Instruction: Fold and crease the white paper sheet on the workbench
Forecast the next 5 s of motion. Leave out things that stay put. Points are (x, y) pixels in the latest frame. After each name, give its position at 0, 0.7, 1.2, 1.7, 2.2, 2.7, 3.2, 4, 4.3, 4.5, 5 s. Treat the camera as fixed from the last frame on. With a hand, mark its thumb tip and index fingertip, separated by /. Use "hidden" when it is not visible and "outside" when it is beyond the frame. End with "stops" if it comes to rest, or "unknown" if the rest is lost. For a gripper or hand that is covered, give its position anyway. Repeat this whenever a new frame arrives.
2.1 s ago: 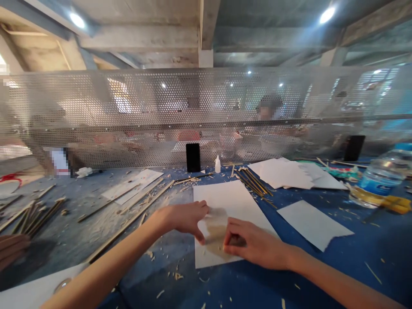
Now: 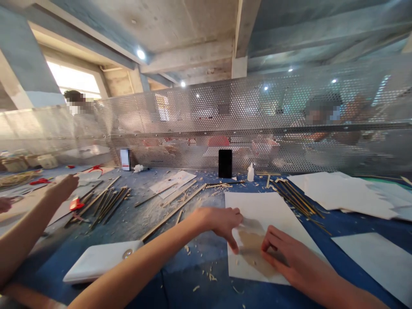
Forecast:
left hand: (231, 250)/(242, 229) (233, 254)/(243, 234) (234, 253)/(242, 233) (233, 254)/(241, 232) (234, 254)/(242, 233) (235, 254)/(241, 233) (237, 257)/(243, 234) (236, 257)/(243, 234) (237, 256)/(245, 234) (236, 256)/(243, 234) (233, 253)/(242, 233)

